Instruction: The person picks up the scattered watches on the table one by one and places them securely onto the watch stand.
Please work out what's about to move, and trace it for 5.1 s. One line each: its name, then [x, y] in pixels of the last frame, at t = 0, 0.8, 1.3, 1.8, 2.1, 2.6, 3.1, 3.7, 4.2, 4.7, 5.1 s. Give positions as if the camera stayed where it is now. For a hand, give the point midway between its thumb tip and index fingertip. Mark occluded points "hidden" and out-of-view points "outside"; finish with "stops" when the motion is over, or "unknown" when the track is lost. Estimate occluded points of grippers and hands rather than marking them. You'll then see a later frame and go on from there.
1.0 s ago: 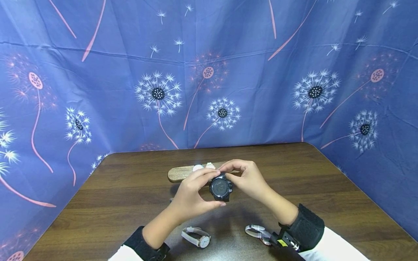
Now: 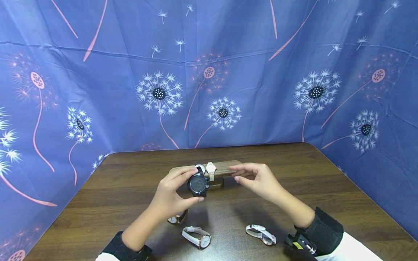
chunky black watch: [198, 184] [169, 181] [158, 180] [162, 176] [165, 176] [173, 175] [179, 174] [184, 173] stops
left hand: [204, 187] [174, 183] [162, 182] [166, 178] [169, 177] [177, 177] [184, 175] [189, 175] stops
right hand: [237, 175] [244, 177] [247, 171] [244, 169] stops

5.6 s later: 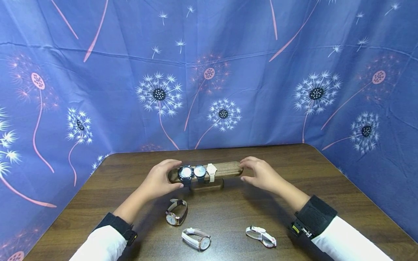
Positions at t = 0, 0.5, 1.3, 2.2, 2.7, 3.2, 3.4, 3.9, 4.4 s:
white-strap watch with round white dial: [198, 239] [198, 239] [198, 239] [204, 237] [208, 205] [208, 183] [208, 180] [213, 174] [215, 173]
left hand: [185, 175] [180, 183] [195, 228] [197, 244] [206, 217] [209, 195] [209, 192] [215, 187] [219, 186]
right hand: [245, 174] [245, 184] [243, 208] [240, 213] [231, 201] [220, 184] [217, 182] [217, 177] [218, 175]

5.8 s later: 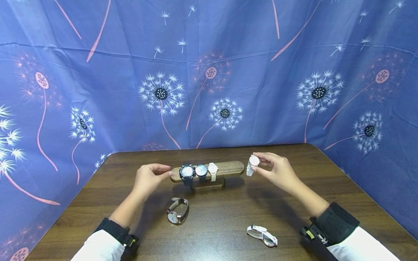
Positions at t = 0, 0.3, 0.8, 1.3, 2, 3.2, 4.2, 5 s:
white-strap watch with round white dial: [253, 164] [253, 163] [247, 164] [242, 167] [240, 166] [233, 167] [224, 168] [223, 169]
right hand: [259, 163] [259, 162] [252, 164] [247, 166] [244, 167] [236, 169] [227, 170] [225, 170]

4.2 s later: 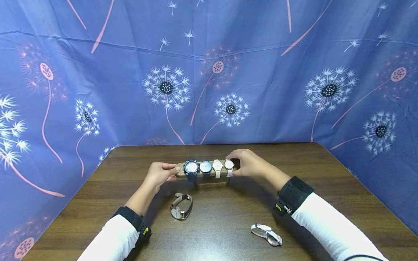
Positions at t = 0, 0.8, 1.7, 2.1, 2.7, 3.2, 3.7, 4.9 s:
brown-strap watch: [181, 207] [181, 207] [181, 207] [181, 207] [182, 208] [183, 209] [192, 201] [212, 180]
left hand: [180, 170] [182, 170] [179, 184] [178, 200] [179, 208] [179, 208] [188, 200] [205, 177]
right hand: [232, 168] [230, 168] [239, 188] [241, 201] [241, 207] [240, 208] [232, 205] [227, 189]

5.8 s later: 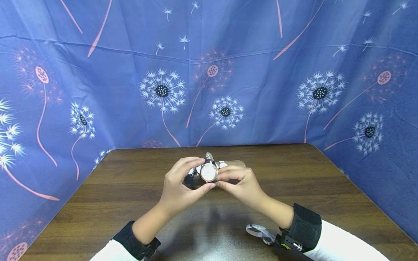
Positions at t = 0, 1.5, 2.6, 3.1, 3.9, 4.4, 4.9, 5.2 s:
brown-strap watch: [209, 170] [215, 179] [250, 160] [251, 162] [243, 167] [241, 166] [240, 165] [235, 166]
left hand: [213, 174] [218, 184] [186, 166] [172, 170] [176, 172] stops
right hand: [219, 184] [221, 183] [256, 162] [258, 163] [248, 167] [246, 167] [245, 167] [240, 167]

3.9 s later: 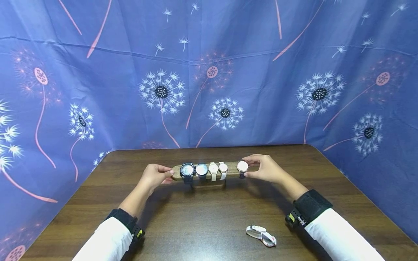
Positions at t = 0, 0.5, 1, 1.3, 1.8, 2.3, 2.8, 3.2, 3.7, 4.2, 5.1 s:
white-strap watch with rose-gold case: [261, 235] [261, 235] [261, 235] [261, 235] [261, 235] [261, 235] [261, 235] [261, 235] [261, 235] [261, 235] [250, 223]
left hand: [175, 174] [175, 174] [175, 174] [175, 174] [175, 174] [176, 174] [175, 174] [173, 173] [173, 185] [181, 193] [182, 194]
right hand: [248, 168] [246, 168] [244, 168] [240, 168] [238, 168] [239, 168] [245, 170] [249, 183] [252, 210] [257, 229] [253, 214]

